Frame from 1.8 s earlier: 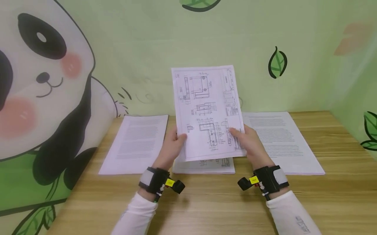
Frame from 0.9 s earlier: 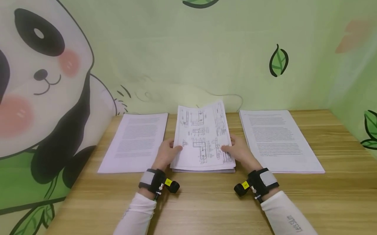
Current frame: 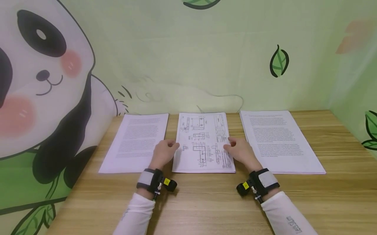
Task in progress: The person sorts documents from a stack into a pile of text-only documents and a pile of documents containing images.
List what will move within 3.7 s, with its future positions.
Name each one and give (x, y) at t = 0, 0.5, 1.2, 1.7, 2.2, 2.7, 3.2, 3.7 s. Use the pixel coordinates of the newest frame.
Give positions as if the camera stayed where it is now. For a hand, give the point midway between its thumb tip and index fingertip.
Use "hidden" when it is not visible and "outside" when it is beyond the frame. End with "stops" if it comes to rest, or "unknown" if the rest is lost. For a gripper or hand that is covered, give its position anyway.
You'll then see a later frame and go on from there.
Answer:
text-only document: (137, 142) (137, 142) (137, 142) (137, 142) (140, 141) (149, 141) (154, 125) hidden
left hand: (176, 141) (155, 133) (124, 140) (121, 145) unknown
right hand: (221, 140) (211, 134) (180, 132) (168, 140) (165, 143) (166, 145) (176, 135) unknown

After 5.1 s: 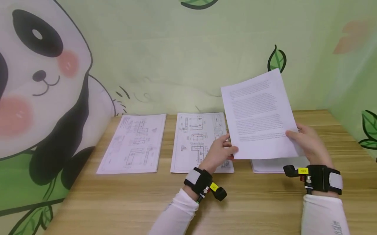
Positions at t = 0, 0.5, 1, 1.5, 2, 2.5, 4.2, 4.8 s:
text-only document: (259, 116) (271, 129) (274, 136) (275, 140) stops
left hand: (230, 138) (244, 147) (245, 150) (245, 151) (244, 151) (220, 138) (116, 141) (118, 146)

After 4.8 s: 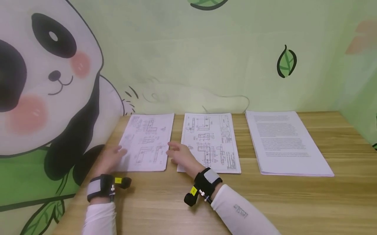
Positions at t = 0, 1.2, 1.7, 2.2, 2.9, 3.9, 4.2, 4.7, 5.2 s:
technical drawing document: (145, 141) (157, 141) (160, 134) (169, 125) (205, 127) (210, 141) stops
left hand: (126, 145) (141, 146) (137, 140) (147, 137) (181, 139) (182, 143) (182, 142) (168, 133) (136, 136)
right hand: (167, 145) (171, 144) (179, 140) (188, 134) (221, 135) (226, 142) (226, 142) (223, 134) (196, 132)

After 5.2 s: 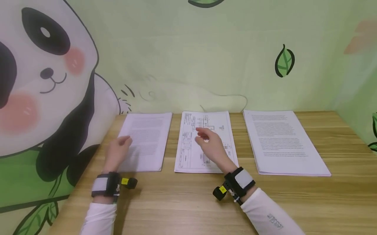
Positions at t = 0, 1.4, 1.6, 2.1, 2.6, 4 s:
text-only document: (141, 140) (142, 141) (143, 142) (146, 142) (152, 140) (205, 114)
left hand: (132, 135) (129, 147) (130, 147) (132, 145) (133, 143) (180, 125)
right hand: (193, 132) (168, 142) (167, 142) (166, 144) (171, 144) (225, 121)

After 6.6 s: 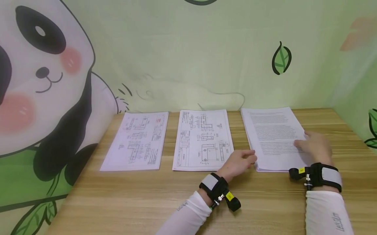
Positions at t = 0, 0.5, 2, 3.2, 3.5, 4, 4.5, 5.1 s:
left hand: (249, 151) (246, 147) (151, 126) (122, 141) (120, 142) (122, 144) (125, 146) (128, 145)

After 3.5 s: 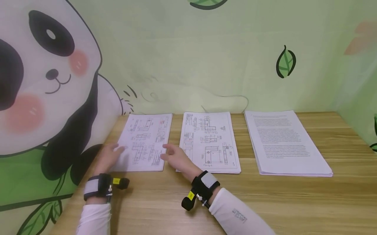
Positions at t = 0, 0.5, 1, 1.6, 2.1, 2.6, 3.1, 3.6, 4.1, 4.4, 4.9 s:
technical drawing document with red stamp: (143, 142) (143, 142) (145, 142) (148, 141) (153, 139) (163, 124) (194, 124) (209, 133) (209, 140) stops
left hand: (124, 143) (127, 145) (129, 146) (132, 146) (133, 144) (141, 135) (170, 133) (183, 140) (182, 144) (181, 144) (175, 139)
right hand: (162, 147) (164, 145) (166, 144) (165, 146) (172, 144) (184, 133) (213, 130) (226, 136) (225, 142) (224, 145) (222, 131)

